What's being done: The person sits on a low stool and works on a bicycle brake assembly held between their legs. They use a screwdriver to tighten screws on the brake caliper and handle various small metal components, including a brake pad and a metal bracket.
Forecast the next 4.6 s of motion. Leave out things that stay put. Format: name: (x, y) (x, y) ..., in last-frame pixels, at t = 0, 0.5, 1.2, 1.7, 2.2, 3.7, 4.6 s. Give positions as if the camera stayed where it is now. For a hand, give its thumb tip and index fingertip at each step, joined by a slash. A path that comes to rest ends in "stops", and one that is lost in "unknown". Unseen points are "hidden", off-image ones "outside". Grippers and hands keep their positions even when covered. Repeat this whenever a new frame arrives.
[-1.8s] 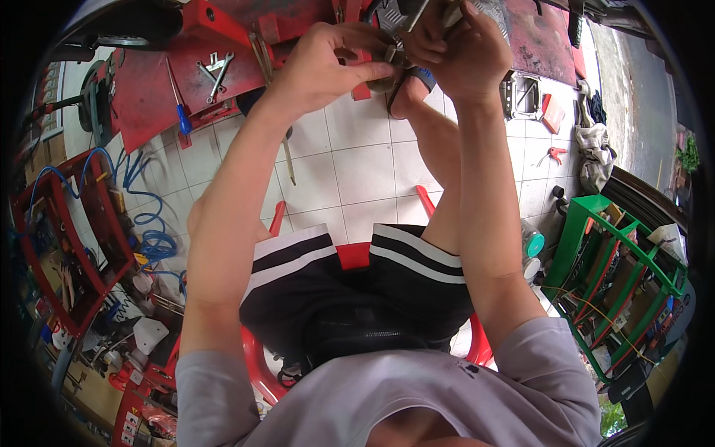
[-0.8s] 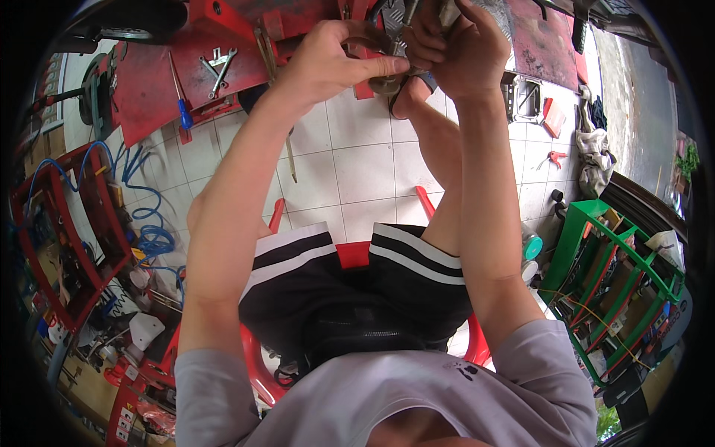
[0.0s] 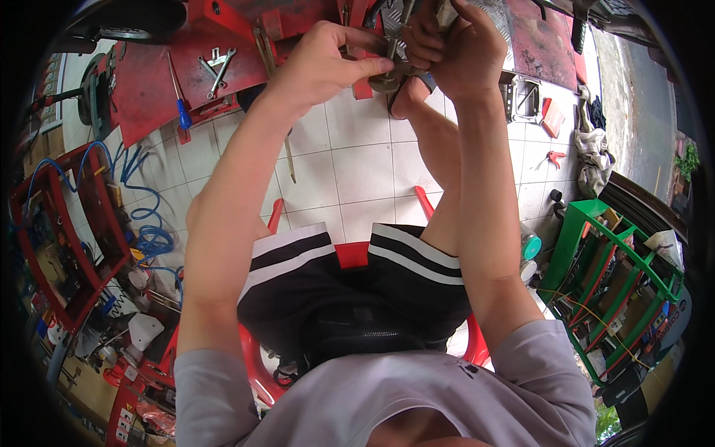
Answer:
brass-colored metal bracket with rod: (402, 47) (403, 44) (402, 44) (403, 46) (416, 43) (410, 65) (395, 73)
left hand: (395, 71)/(381, 54) (397, 62)/(386, 46) (400, 68)/(386, 54) (395, 66)/(392, 55) (397, 62)/(397, 56) (330, 39)/(335, 36) (357, 73)/(367, 50)
right hand: outside/(436, 29) outside/(437, 31) outside/(436, 25) outside/(433, 25) (435, 2)/(406, 15) (398, 31)/(391, 44) (387, 65)/(384, 62)

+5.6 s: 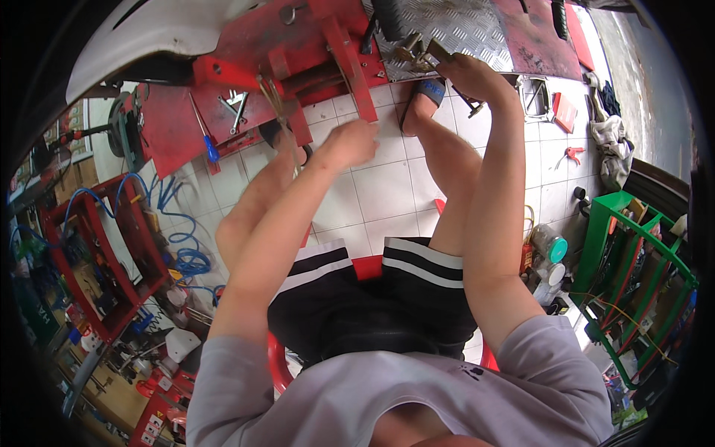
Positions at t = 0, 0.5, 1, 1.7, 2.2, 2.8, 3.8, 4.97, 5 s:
brass-colored metal bracket with rod: (452, 80) (455, 97) (471, 94) (463, 96) (466, 96) (475, 100) (356, 147) (326, 190) (326, 191)
left hand: (374, 145)/(371, 133) (385, 98)/(385, 94) (375, 76)/(378, 71) (376, 74)/(377, 72) (376, 77)/(380, 67) (358, 120)/(361, 113) (306, 170)/(312, 172) (301, 185)/(302, 169) (301, 186)/(302, 170)
right hand: (442, 69)/(444, 71) (452, 72)/(454, 75) (471, 103)/(476, 87) (465, 108)/(466, 94) (460, 107)/(472, 94) (477, 113)/(491, 90) (373, 151)/(368, 141) (307, 152)/(321, 175) (307, 152)/(321, 175)

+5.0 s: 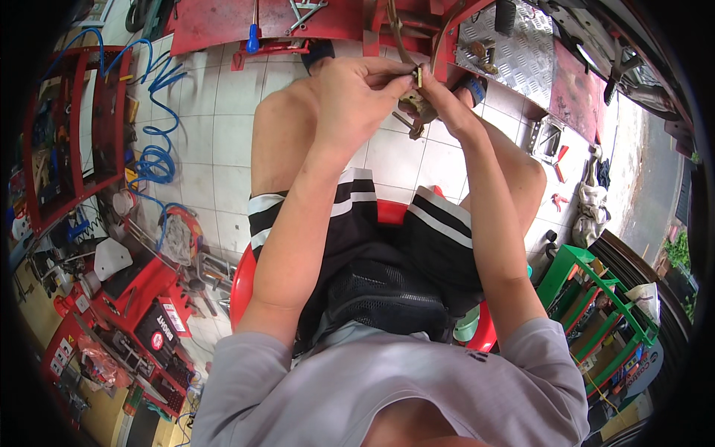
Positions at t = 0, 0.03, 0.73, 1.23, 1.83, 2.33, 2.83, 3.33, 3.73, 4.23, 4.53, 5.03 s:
brass-colored metal bracket with rod: (417, 104) (416, 105) (416, 99) (414, 106) (423, 111) (422, 113) (404, 115) (408, 117) (398, 116) (412, 119) (408, 116) (398, 117)
left hand: (410, 81)/(414, 70) (410, 82)/(414, 71) (409, 94)/(415, 66) (411, 106)/(413, 69) (405, 111)/(410, 84) (402, 113)/(407, 89) (398, 116)/(404, 93) (396, 104)/(393, 89) (401, 96)/(395, 87) (444, 47)/(445, 44) (436, 42)/(434, 38) (434, 42)/(437, 33)
right hand: (421, 61)/(398, 95) (420, 61)/(398, 95) (412, 57)/(393, 88) (398, 64)/(389, 92) (426, 104)/(432, 119) (428, 105)/(431, 114) (414, 117)/(420, 114) (417, 122)/(410, 119) (404, 127)/(402, 121) (376, 129)/(378, 127) (373, 119)/(377, 119) (358, 118)/(363, 122)

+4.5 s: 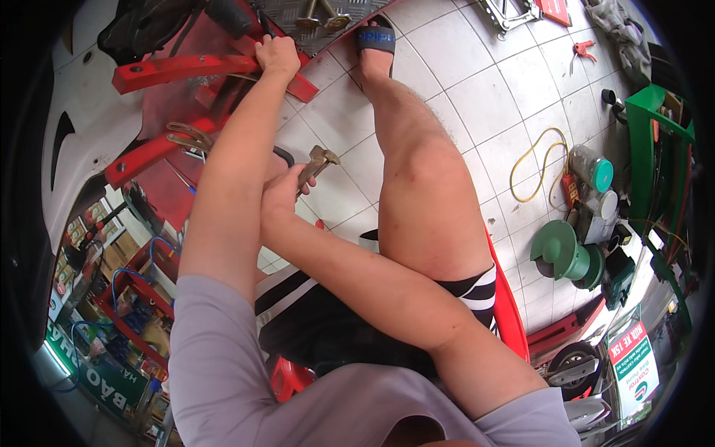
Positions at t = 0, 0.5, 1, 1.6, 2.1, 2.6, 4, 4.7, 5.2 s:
brass-colored metal bracket with rod: (314, 165) (314, 168) (314, 169) (284, 196) (297, 186) (300, 180) (301, 179) (295, 184) (297, 184)
left hand: (289, 54)/(286, 51) (288, 54)/(283, 44) (289, 51)/(282, 35) (248, 125)/(247, 119) (271, 181)/(269, 176) (280, 168)/(282, 171) (281, 179)/(298, 178) (285, 183)/(288, 195) (288, 183)/(278, 196)
right hand: (284, 208)/(290, 201) (280, 213)/(289, 206) (281, 207)/(287, 206) (289, 200)/(289, 175) (288, 179)/(299, 176) (283, 171)/(282, 163) (288, 173)/(283, 161) (290, 177)/(284, 170) (295, 169)/(291, 162)

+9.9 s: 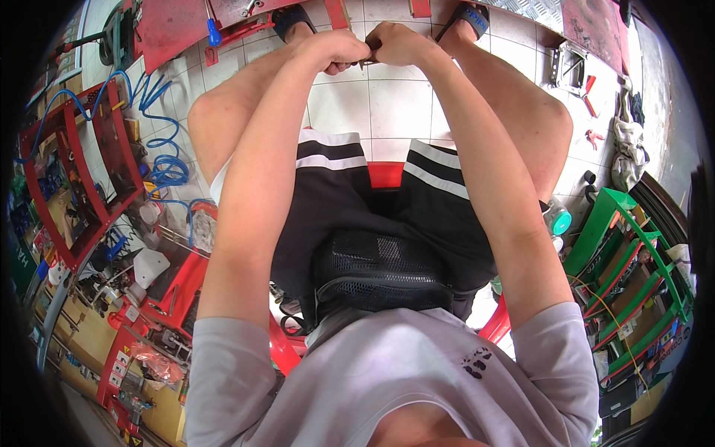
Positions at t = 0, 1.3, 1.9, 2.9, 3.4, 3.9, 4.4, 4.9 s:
left hand: (361, 56)/(351, 57) (365, 56)/(352, 56) (374, 54)/(353, 62) (367, 65)/(353, 68) (372, 58)/(354, 60) (372, 63)/(362, 61) (375, 60)/(366, 58) (376, 62)/(368, 59)
right hand: (370, 58)/(365, 49) (373, 55)/(370, 54) (372, 59)/(368, 50) (371, 57)/(371, 56) (371, 54)/(373, 47) (380, 59)/(377, 52) (384, 57)/(376, 50) (386, 58)/(379, 50)

